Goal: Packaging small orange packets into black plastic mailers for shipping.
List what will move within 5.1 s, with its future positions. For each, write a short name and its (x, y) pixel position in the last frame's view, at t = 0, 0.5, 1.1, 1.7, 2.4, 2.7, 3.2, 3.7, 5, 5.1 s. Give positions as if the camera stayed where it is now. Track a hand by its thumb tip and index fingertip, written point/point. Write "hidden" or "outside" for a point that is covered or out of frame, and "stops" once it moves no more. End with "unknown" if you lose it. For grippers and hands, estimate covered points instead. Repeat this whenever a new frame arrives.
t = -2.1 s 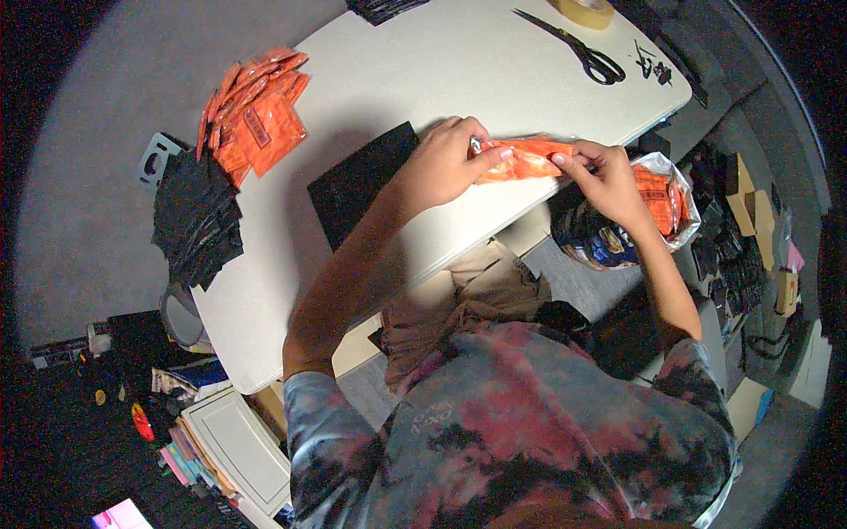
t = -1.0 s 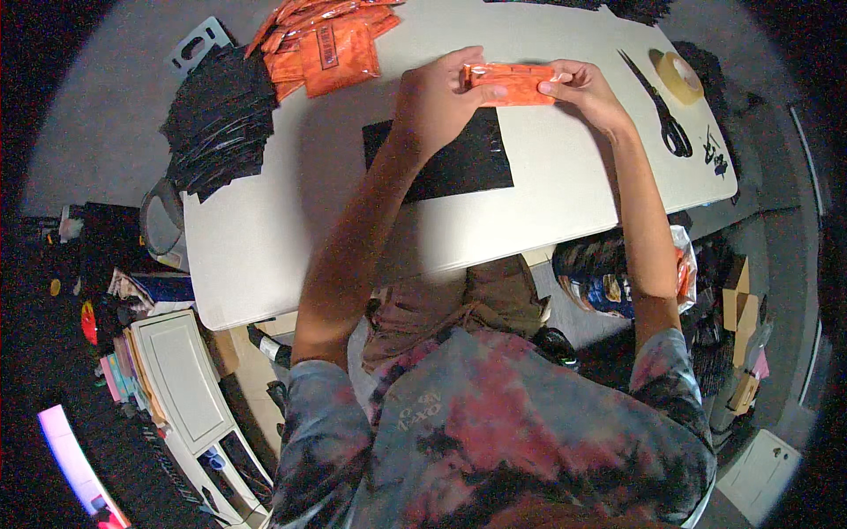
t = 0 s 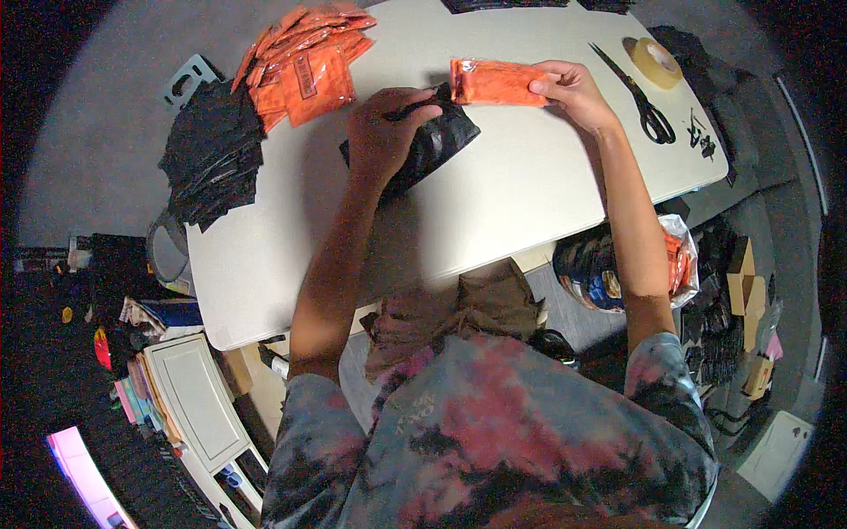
small orange packet: (500, 83) (489, 96) (493, 91) (484, 91) (518, 75) (514, 62) (504, 37) (493, 11) hidden hidden
black plastic mailer: (423, 143) (410, 125) (414, 105) (421, 115) (477, 86) (483, 82) (467, 92) (476, 46) outside outside
left hand: (435, 113)/(426, 100) (417, 93)/(410, 86) (453, 69)/(450, 63) (431, 79)/(432, 75) (509, 63)/(502, 65) (525, 66)/(516, 57) (487, 80)/(472, 75) (471, 37)/(450, 5) (482, 39)/(466, 24) (477, 34)/(466, 21)
right hand: (527, 85)/(522, 79) (515, 94)/(509, 85) (508, 89)/(505, 78) (503, 86)/(500, 76) (507, 83)/(503, 70) (514, 87)/(512, 74) (525, 98)/(510, 67) (490, 39)/(507, 2) (484, 44)/(497, 26) (491, 49)/(497, 36)

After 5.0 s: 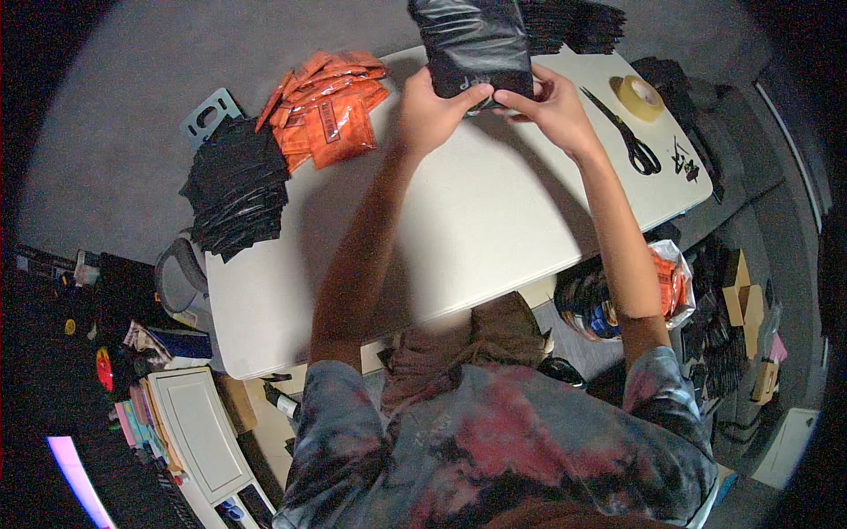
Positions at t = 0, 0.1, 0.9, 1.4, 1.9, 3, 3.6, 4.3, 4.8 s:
black plastic mailer: (476, 48) (480, 56) (492, 67) (498, 63) (501, 62) (498, 75) (505, 76) (524, 90) (531, 86)
left hand: (491, 93)/(476, 78) (486, 89)/(475, 77) (482, 98)/(474, 76) (478, 100)/(465, 84) (448, 82)/(447, 60) (428, 85)/(453, 60) (449, 88)/(460, 63) (492, 107)/(484, 94) (498, 141)/(482, 98)
right hand: (492, 97)/(501, 80) (498, 102)/(502, 89) (520, 63)/(523, 53) (511, 49)/(512, 37) (571, 52)/(572, 35) (553, 103)/(557, 95) (597, 72)/(590, 62) (559, 81)/(563, 69) (540, 60)/(549, 56)

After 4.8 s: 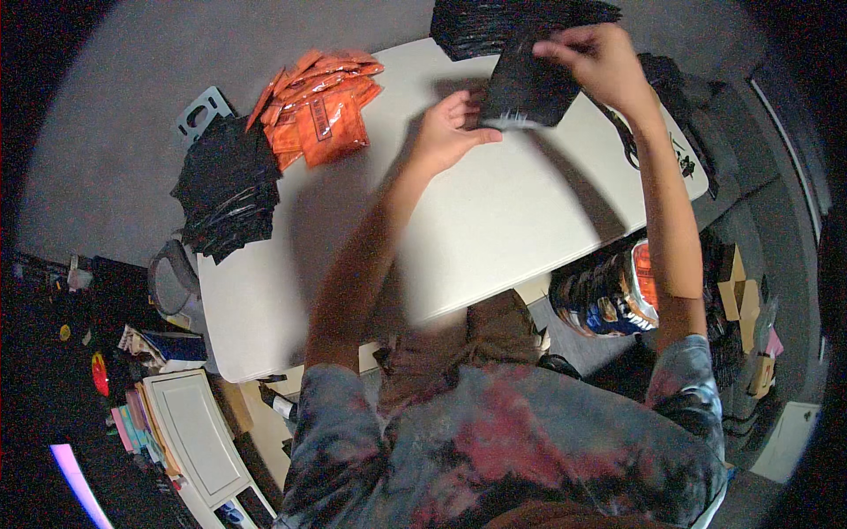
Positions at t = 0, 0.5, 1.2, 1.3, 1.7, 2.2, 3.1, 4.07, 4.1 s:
black plastic mailer: (532, 82) (522, 94) (511, 83) (500, 91) (500, 149) (519, 152) stops
left hand: (497, 137)/(481, 94) (497, 153)/(467, 99) (483, 131)/(478, 117) (479, 125)/(477, 117) (463, 123)/(450, 112) (478, 149)/(478, 131) (471, 170)/(470, 128) (537, 156)/(523, 121) (537, 155)/(523, 120)
right hand: (541, 56)/(550, 53) (532, 54)/(536, 48) (525, 44)/(535, 37) (526, 46)/(538, 40) (505, 120)/(511, 104) (477, 160)/(482, 122) (471, 172)/(486, 119) (552, 129)/(568, 137) (554, 127)/(569, 136)

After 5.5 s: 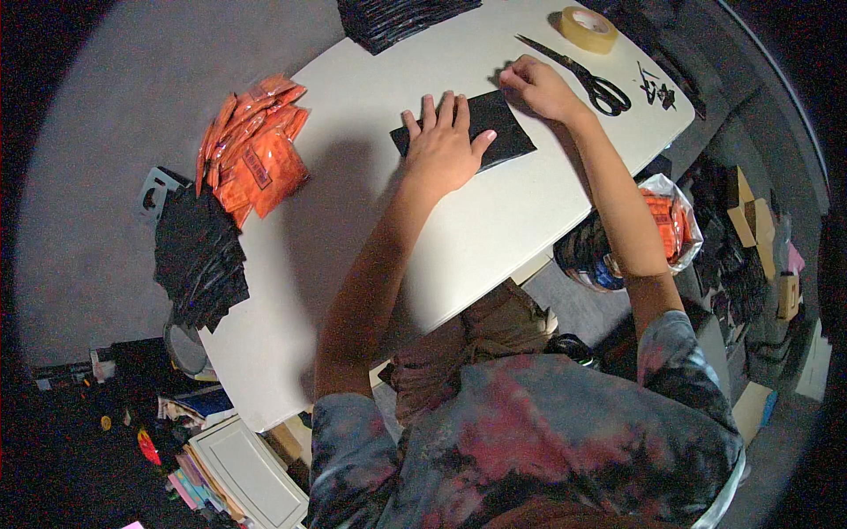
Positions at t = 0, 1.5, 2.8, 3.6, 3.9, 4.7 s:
black plastic mailer: (463, 135) (385, 148) (380, 143) (423, 176) (425, 174) (415, 176)
left hand: (487, 132)/(459, 95) (356, 124)/(361, 123) (352, 137)/(357, 141) (409, 165)/(406, 137) (427, 175)/(424, 132) (415, 159)/(410, 125)
right hand: (501, 76)/(506, 77) (391, 119)/(400, 124) (407, 116)/(456, 114) (431, 117)/(425, 97) (375, 186)/(387, 134) (412, 193)/(425, 130)

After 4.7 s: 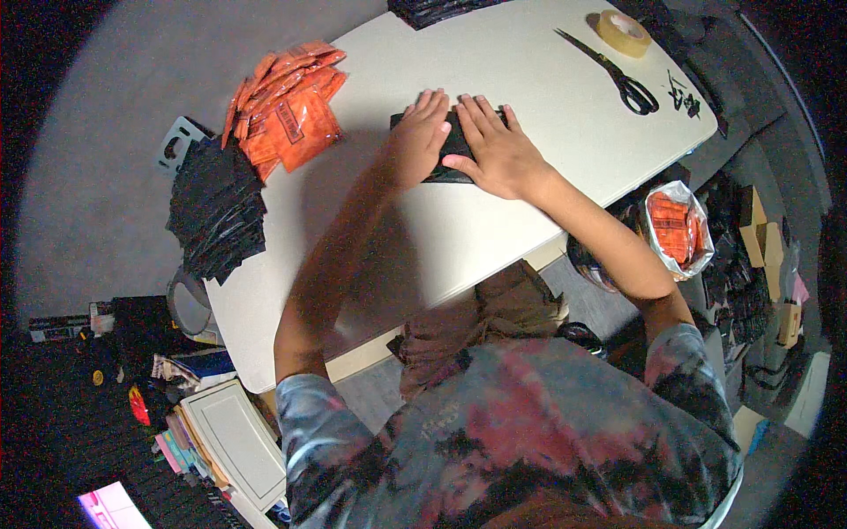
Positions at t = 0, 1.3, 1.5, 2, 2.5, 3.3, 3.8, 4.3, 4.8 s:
black plastic mailer: (450, 145) (463, 98) (444, 104) (432, 152) (430, 152) (441, 161) stops
left hand: (451, 130)/(450, 98) (448, 96)/(446, 73) (427, 100)/(424, 75) (409, 139)/(406, 140) (401, 133)/(393, 147) (409, 142)/(400, 132) (405, 143)/(397, 133) (398, 149)/(389, 140) (399, 149)/(383, 130)
right hand: (446, 160)/(464, 103) (518, 94)/(522, 77) (482, 94)/(479, 88) (455, 126)/(452, 121) (452, 119)/(464, 120) (455, 125)/(454, 115) (453, 127)/(452, 114) (463, 125)/(467, 116) (459, 126)/(463, 112)

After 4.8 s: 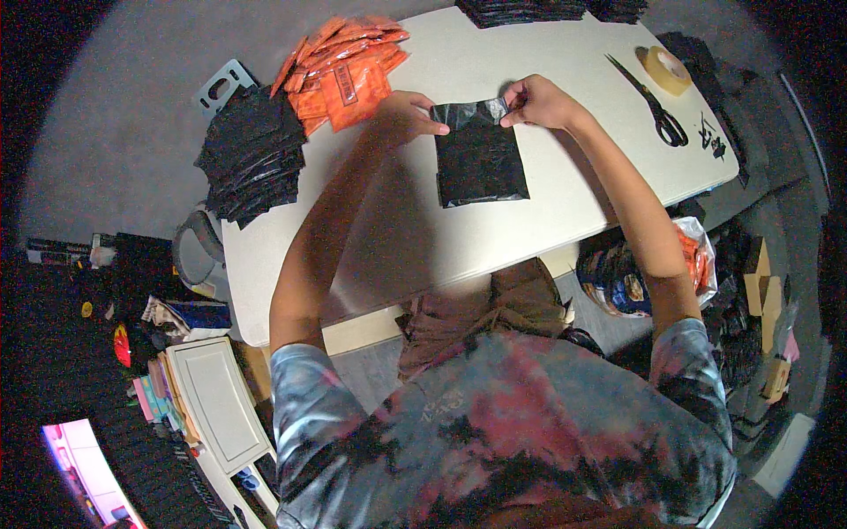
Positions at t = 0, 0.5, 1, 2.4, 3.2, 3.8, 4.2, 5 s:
piece of clear tape: hidden hidden hidden hidden hidden (261, 349) (263, 351) (482, 183)
left hand: (444, 133)/(430, 114) (479, 124)/(472, 122) (493, 240)/(495, 231) (272, 356)/(281, 341) (303, 361)/(308, 355) (254, 359)/(279, 346) (261, 347)/(269, 344) (453, 201)/(450, 197)
right hand: (503, 124)/(509, 112) (504, 102)/(503, 97) (516, 84)/(520, 82) (542, 89)/(546, 91) (544, 89)/(547, 88) (544, 88)/(546, 88) (538, 90)/(541, 92) (522, 171)/(498, 181)

